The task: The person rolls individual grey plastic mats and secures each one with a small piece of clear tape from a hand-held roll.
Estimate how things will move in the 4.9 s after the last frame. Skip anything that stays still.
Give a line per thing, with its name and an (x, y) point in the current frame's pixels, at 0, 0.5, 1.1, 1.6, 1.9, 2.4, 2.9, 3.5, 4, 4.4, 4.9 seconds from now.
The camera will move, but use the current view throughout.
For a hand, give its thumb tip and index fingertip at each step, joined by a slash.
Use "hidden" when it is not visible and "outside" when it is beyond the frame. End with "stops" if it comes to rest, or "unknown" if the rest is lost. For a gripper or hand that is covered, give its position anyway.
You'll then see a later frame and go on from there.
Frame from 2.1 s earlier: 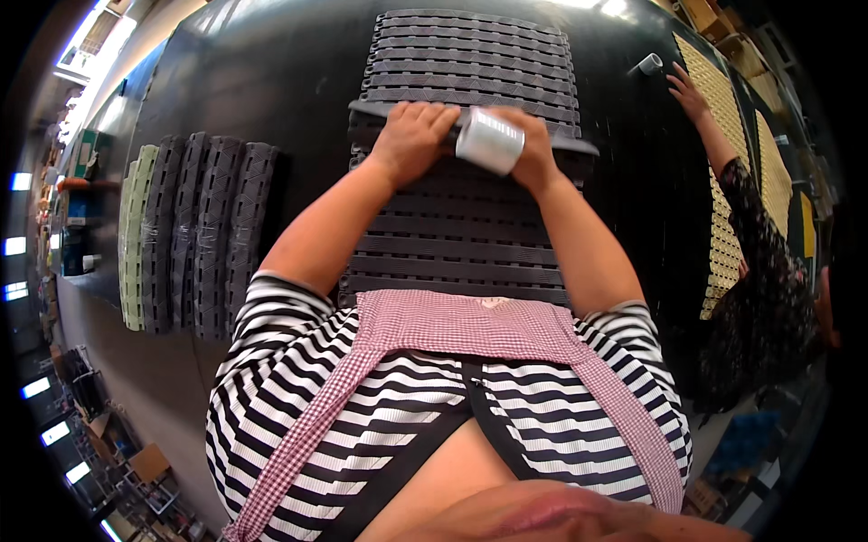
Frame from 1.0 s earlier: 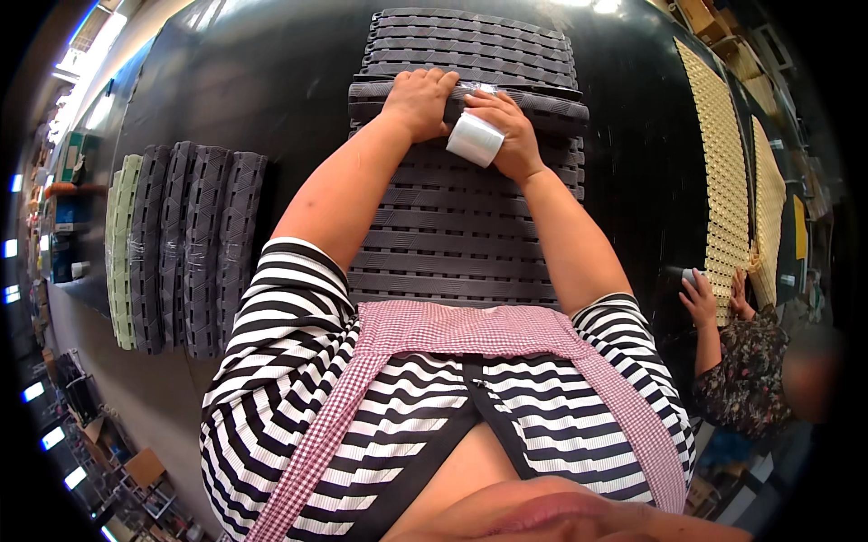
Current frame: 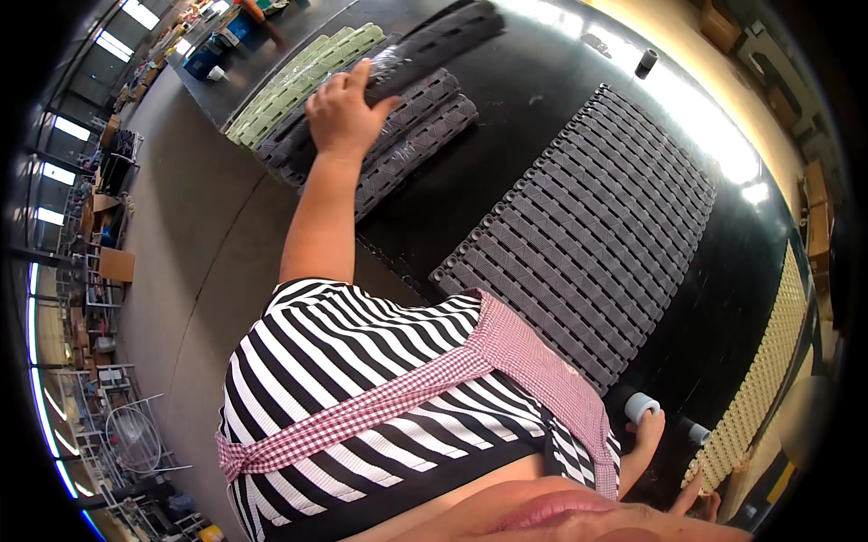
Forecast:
grey plastic mat: (382, 75) (365, 110) stops
grey plastic mat: (594, 237) (594, 237) (594, 237) (613, 250) (659, 239) (748, 240) (614, 222) (603, 234) (607, 233) (594, 252) (607, 226)
left hand: (395, 98)/(366, 60) (364, 145)/(355, 100) (475, 272)/(468, 236) (537, 237)/(560, 228) (568, 140)/(592, 134) unknown
right hand: (647, 410)/(646, 408) (658, 407)/(670, 409) (582, 370)/(615, 371) (624, 348)/(633, 342) (720, 351)/(719, 324) unknown

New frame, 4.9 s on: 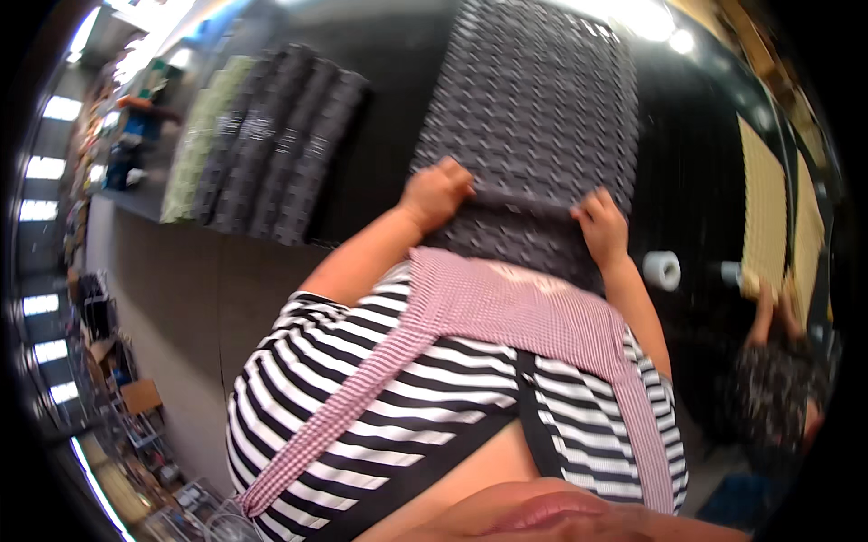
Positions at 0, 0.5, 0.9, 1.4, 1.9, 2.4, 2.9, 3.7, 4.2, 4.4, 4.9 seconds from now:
grey plastic mat: (536, 115) (535, 107) (536, 111) (533, 107) (542, 93) (545, 86) (527, 180) (543, 107) (555, 92) (550, 113) (529, 185)
left hand: (468, 191)/(463, 185) (470, 196)/(467, 185) (475, 159)/(465, 158) (519, 154)/(502, 109) (523, 90)/(519, 77) (511, 107)/(519, 77) (499, 222)/(511, 190) (534, 150)/(550, 114) (531, 107)/(551, 76) (524, 122)/(545, 95) (510, 194)/(533, 153)
right hand: (575, 209)/(586, 210) (581, 232)/(585, 210) (587, 187)/(591, 182) (569, 166)/(587, 133) (560, 145)/(580, 118) (567, 115)/(578, 93) (562, 235)/(577, 218) (555, 107)/(564, 91) (574, 116)/(576, 81) (578, 133)/(571, 104) (543, 212)/(554, 172)

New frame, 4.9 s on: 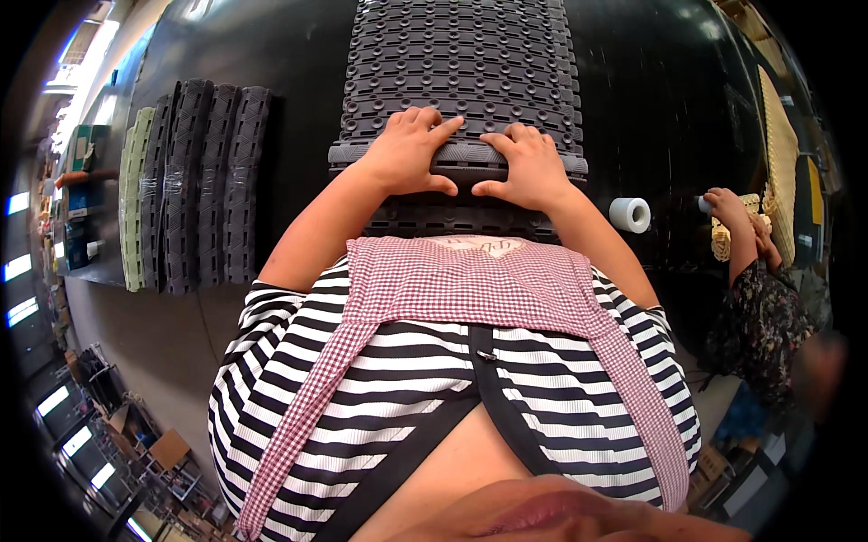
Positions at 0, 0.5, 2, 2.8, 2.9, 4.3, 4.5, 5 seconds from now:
roll of clear tape: (629, 214) (629, 214) (477, 151) (459, 128) (462, 116) (474, 162) (466, 183) (468, 9)
grey plastic mat: (462, 157) (466, 170) (463, 179) (460, 165) (459, 156) (460, 101) (465, 109) (458, 42)
left hand: (443, 173)/(457, 123) (454, 185)/(477, 150) (469, 158)/(474, 145) (425, 141)/(427, 123) (428, 154)/(431, 132) (445, 122)/(437, 88) (440, 107)/(429, 85) (449, 89)/(452, 50)
right hand: (484, 183)/(487, 136) (471, 177)/(491, 134) (467, 134)/(461, 130) (463, 113)/(465, 80) (464, 101)/(461, 77) (469, 156)/(463, 125) (464, 177)/(459, 147) (470, 7)/(460, 5)

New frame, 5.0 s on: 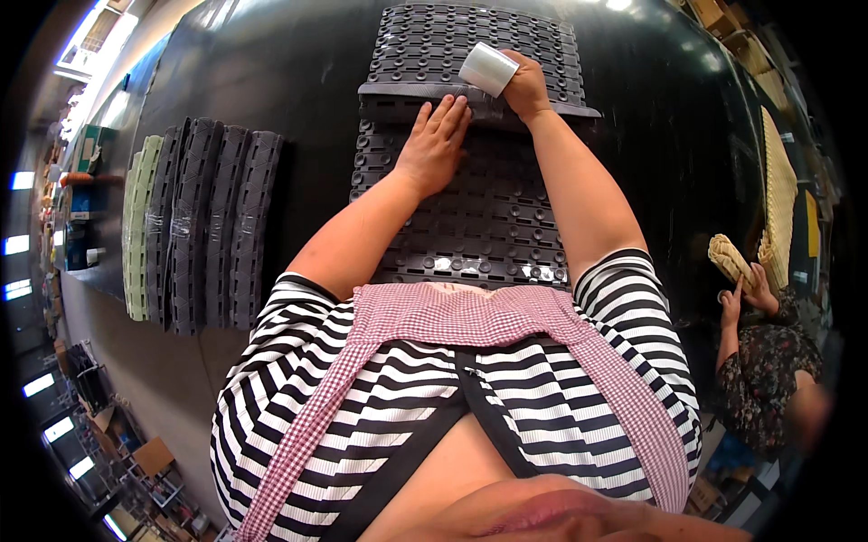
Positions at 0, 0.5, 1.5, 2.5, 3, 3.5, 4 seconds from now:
roll of clear tape: (488, 69) (474, 93) (630, 261) (625, 275) stops
grey plastic mat: (477, 108) (482, 81) (153, 233) stops
grey plastic mat: (472, 152) (472, 152) (472, 152) (466, 170) (487, 119) (475, 170) (474, 180)
left hand: (462, 150)/(468, 110) (473, 86)/(483, 56) (164, 235)/(141, 218) (365, 277)/(349, 238) (326, 223)/(331, 197) (378, 307)/(381, 297) (415, 274)/(417, 243)
right hand: (490, 64)/(480, 62) (477, 100)/(468, 92) (635, 258)/(634, 257) (529, 292)/(554, 262) (645, 239)/(649, 208) (549, 315)/(540, 303) (531, 283)/(535, 257)

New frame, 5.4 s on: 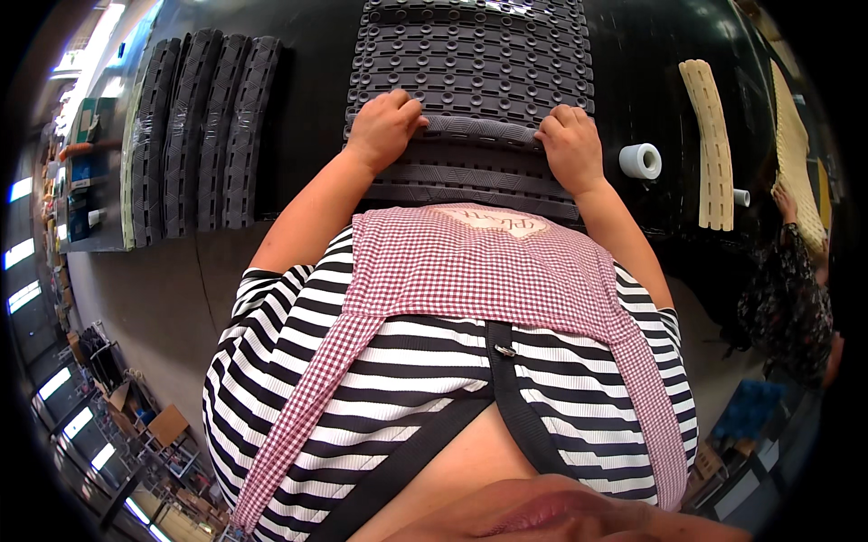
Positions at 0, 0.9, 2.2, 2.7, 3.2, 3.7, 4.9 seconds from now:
grey plastic mat: (475, 65) (478, 28) (482, 106) (486, 73) (456, 60) (454, 88) (455, 80)
left hand: (426, 120)/(415, 114) (464, 33)/(448, 4) (463, 146)/(460, 101) (468, 92)/(466, 62) (456, 84)/(454, 40) (452, 118)/(449, 80) (476, 78)/(467, 63)
right hand: (541, 133)/(545, 128) (525, 69)/(535, 51) (533, 146)/(542, 107) (500, 103)/(498, 71) (479, 67)/(494, 42) (492, 118)/(497, 91) (487, 117)/(496, 85)

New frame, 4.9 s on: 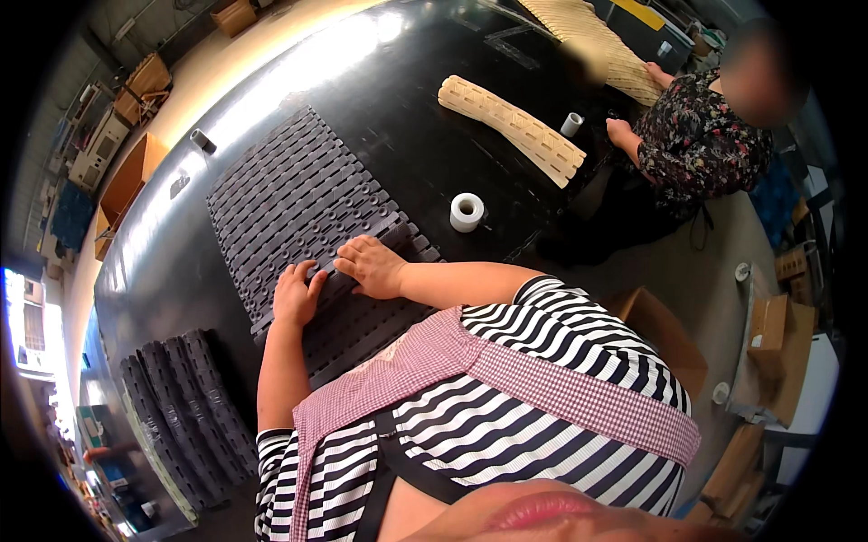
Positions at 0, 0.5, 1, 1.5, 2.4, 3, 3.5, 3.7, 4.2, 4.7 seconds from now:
grey plastic mat: (330, 271) (335, 268) (335, 271) (320, 265) (318, 247) (339, 242) (345, 246) (335, 256) (336, 275) (328, 276)
left hand: (324, 273)/(314, 265) (323, 263)/(317, 266) (327, 265)/(315, 271) (309, 266)/(299, 276) (302, 256)/(285, 263) (306, 251)/(287, 258) (306, 256)/(289, 263) (309, 261)/(295, 266) (333, 274)/(319, 281) (324, 258)/(315, 264)
right hand: (353, 291)/(337, 267) (354, 285)/(339, 258) (359, 295)/(338, 255) (338, 300)/(321, 256) unknown

